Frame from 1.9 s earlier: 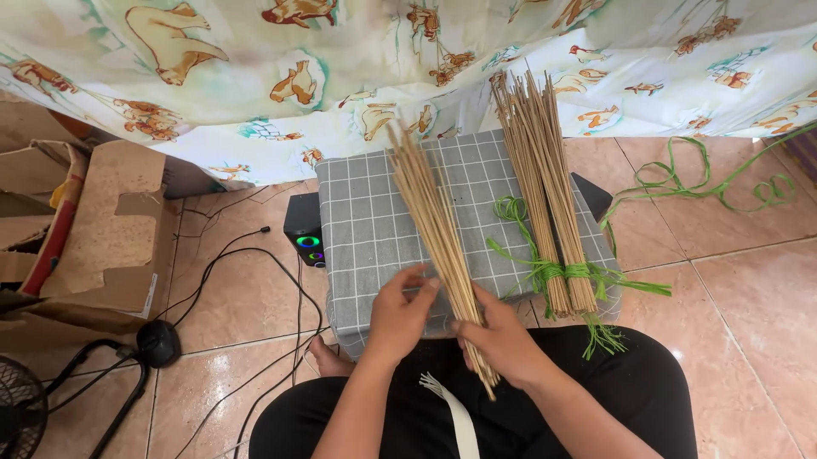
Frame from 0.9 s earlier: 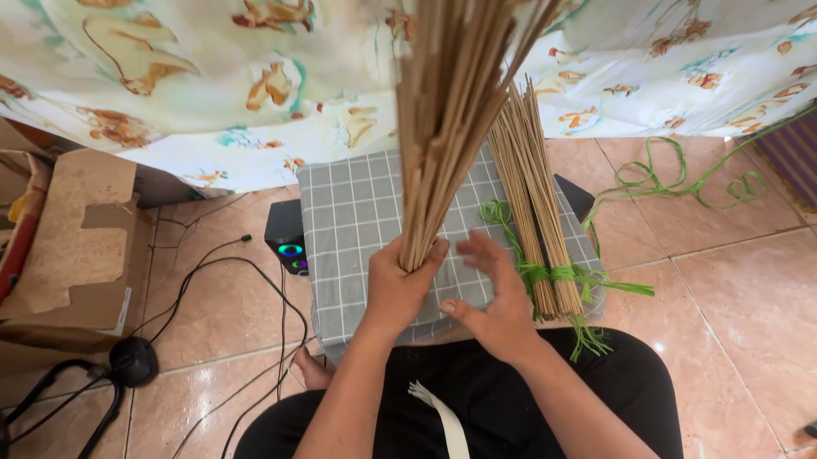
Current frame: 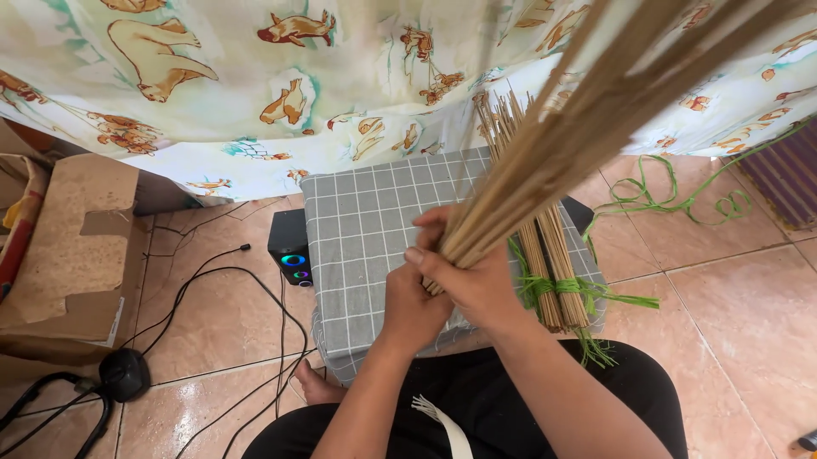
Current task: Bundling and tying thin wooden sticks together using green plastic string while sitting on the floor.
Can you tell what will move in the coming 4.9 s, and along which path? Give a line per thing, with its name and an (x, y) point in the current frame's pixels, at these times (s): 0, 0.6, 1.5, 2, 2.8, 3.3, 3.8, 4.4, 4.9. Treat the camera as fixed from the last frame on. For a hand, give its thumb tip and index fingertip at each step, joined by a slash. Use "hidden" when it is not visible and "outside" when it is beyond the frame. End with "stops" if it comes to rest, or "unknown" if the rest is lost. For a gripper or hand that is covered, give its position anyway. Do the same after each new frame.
bundle of thin wooden sticks: (523, 179) (392, 166) (449, 171) (344, 169) (389, 186) (288, 201) (247, 202) (295, 198) (312, 249)
green plastic string: (516, 249) (516, 249) (451, 250) (503, 230) (486, 250) (411, 266) (458, 216) (459, 275) (460, 283)
left hand: (455, 278)/(450, 269) (433, 257)/(440, 258) (421, 271)/(417, 270) (365, 255)/(362, 255) (425, 273)/(429, 259) (365, 244)/(371, 251) (339, 237)/(358, 250) (384, 250)/(399, 279) (415, 298)/(336, 250)
right hand: (405, 252)/(415, 224) (516, 215)/(524, 209) (495, 248)/(482, 247) (695, 219)/(689, 205) (503, 278)/(501, 273) (451, 297)/(438, 268) (462, 273)/(445, 260) (408, 347)/(413, 340) (434, 340)/(443, 338)

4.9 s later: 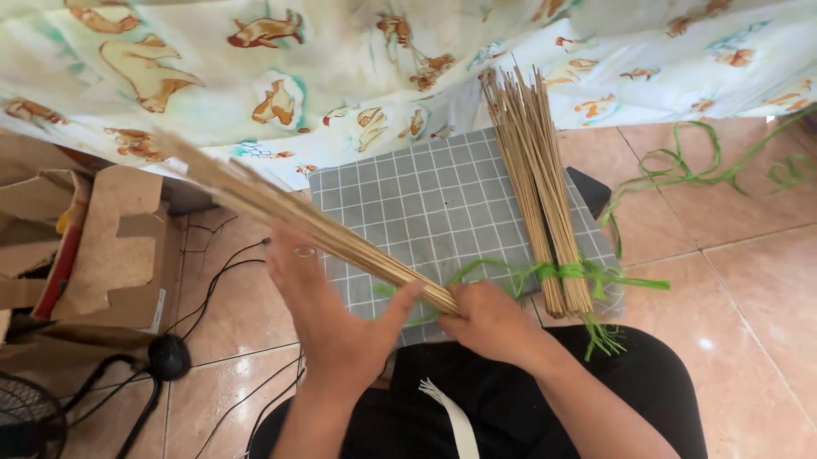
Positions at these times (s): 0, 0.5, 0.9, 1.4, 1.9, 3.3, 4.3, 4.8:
bundle of thin wooden sticks: (325, 236) (277, 345) (364, 363) (358, 333) (241, 299) (223, 372) (273, 390) (272, 388)
green plastic string: (466, 270) (456, 255) (407, 260) (416, 219) (480, 289) (426, 313) (500, 408) (492, 362)
left hand: (418, 285)/(337, 238) (413, 335)/(397, 330) (454, 325)/(446, 298) (446, 290)/(434, 280) (397, 302)/(394, 315) (376, 299)/(372, 309) (444, 383)/(435, 388) (436, 342)/(432, 354)
right hand: (448, 325)/(458, 323) (491, 307)/(470, 287) (481, 287)/(497, 205) (474, 292)/(503, 203) (537, 279)/(511, 262) (499, 440)/(495, 425) (520, 353)/(504, 348) (533, 423)/(538, 404)

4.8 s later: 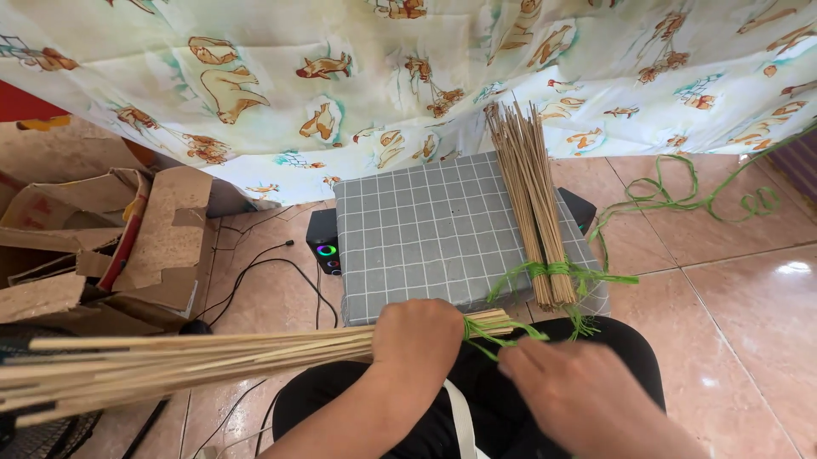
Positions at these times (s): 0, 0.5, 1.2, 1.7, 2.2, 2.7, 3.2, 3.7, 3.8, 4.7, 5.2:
bundle of thin wooden sticks: (300, 348) (310, 332) (293, 352) (333, 378) (305, 357) (294, 384) (392, 419) (432, 339) (433, 333) (439, 325) (434, 331)
green plastic string: (479, 331) (486, 356) (463, 331) (452, 334) (474, 367) (434, 325) (450, 336) (468, 247) (465, 259) (445, 266) (441, 262)
left hand: (434, 319)/(431, 330) (447, 336)/(440, 345) (424, 317)/(418, 323) (427, 344)/(426, 341) (435, 351)/(431, 354) (404, 327)/(399, 315) (474, 350)/(445, 335) (468, 267)/(485, 268) (461, 251)/(479, 269) (418, 250)/(435, 260) (423, 249)/(440, 263)
right hand: (508, 372)/(513, 358) (488, 313)/(510, 323) (496, 350)/(498, 343) (479, 351)/(472, 372) (502, 328)/(488, 320) (468, 395)/(464, 386) (476, 342)/(460, 340) (476, 291)/(478, 288) (470, 281)/(474, 280) (454, 265)/(455, 270) (450, 266)/(441, 253)

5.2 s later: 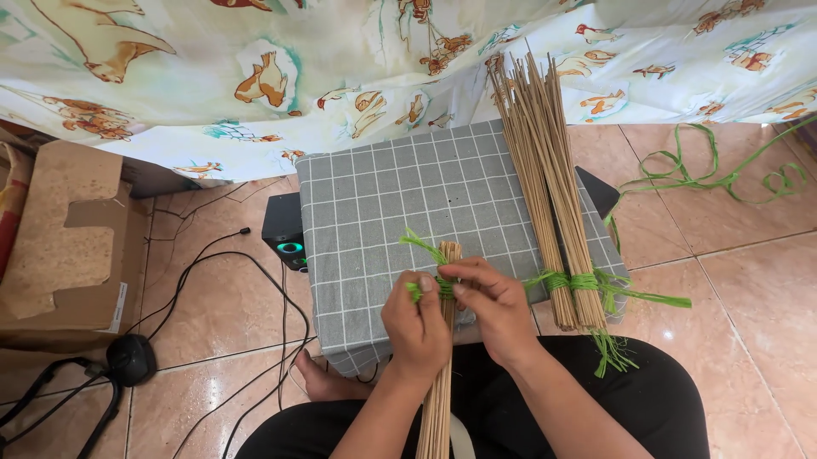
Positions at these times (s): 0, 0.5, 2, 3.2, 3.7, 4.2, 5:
bundle of thin wooden sticks: (438, 389) (433, 384) (435, 381) (435, 385) (439, 386) (440, 389) (518, 330)
green plastic string: (443, 287) (449, 296) (458, 276) (446, 279) (450, 290) (451, 297) (672, 216)
left hand: (420, 277)/(443, 292) (433, 291)/(440, 249) (447, 285)/(453, 276) (441, 278)/(445, 291) (439, 282)/(451, 283) (426, 277)/(437, 279) (347, 275)/(349, 242)
right hand: (453, 288)/(441, 268) (446, 290)/(431, 286) (462, 265)/(454, 267) (451, 290)/(446, 279) (467, 281)/(462, 292) (484, 294)/(494, 322) (645, 268)/(648, 235)

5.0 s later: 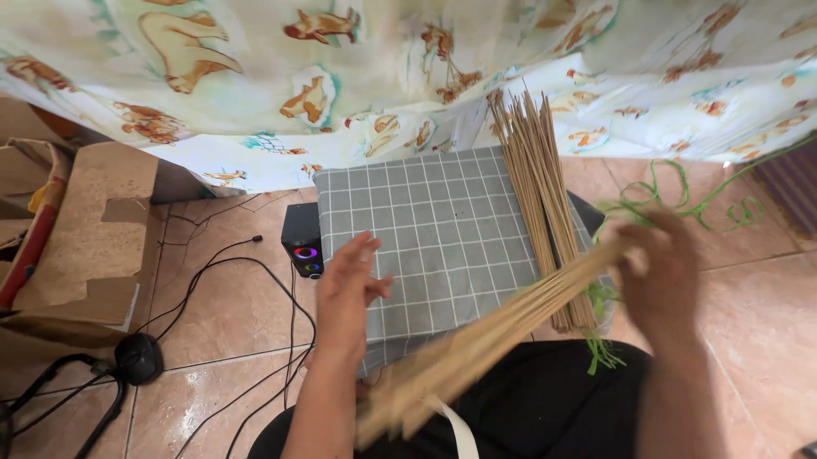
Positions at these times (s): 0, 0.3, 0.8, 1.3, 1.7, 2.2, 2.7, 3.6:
bundle of thin wooden sticks: (511, 325) (581, 218) (510, 201) (526, 215) stops
green plastic string: (632, 219) (677, 375) (506, 316) (554, 290) stops
left hand: (369, 264)/(370, 238) (336, 250)/(336, 232) (434, 300)/(424, 273) outside (511, 368)/(509, 329) (407, 352)/(369, 317) (368, 377)/(321, 348) (442, 447)/(433, 410)
right hand: (615, 267)/(616, 239) (656, 346)/(677, 331) (526, 290)/(513, 267) (473, 289)/(478, 262) (519, 323)/(515, 302) (491, 355)/(513, 338) (459, 365)/(478, 351) (491, 367)/(461, 347)

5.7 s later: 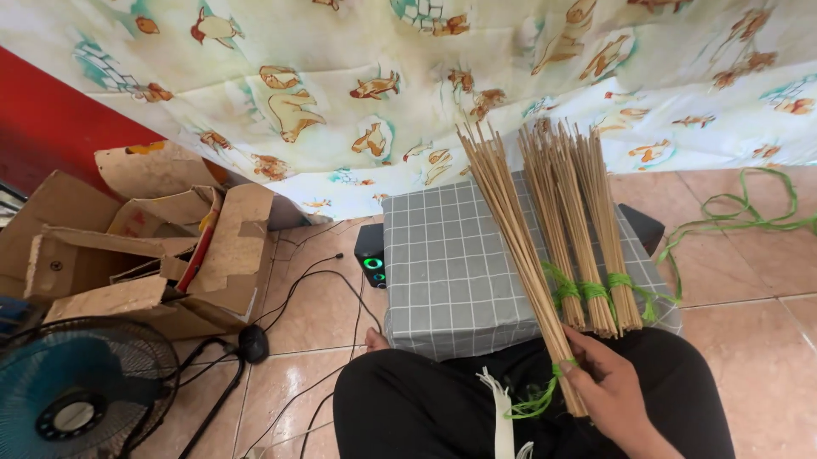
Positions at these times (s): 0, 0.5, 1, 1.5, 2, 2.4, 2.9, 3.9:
bundle of thin wooden sticks tied with green string: (529, 268) (525, 270) (524, 278) (439, 246) (402, 256) (391, 259) (367, 254) (410, 256)
right hand: (568, 371)/(564, 333) (563, 372)/(560, 334) (560, 381)/(559, 339) (527, 384)/(527, 332) (503, 354)/(491, 330) (508, 350)/(497, 334) (485, 367)/(479, 363) (512, 362)/(510, 310)

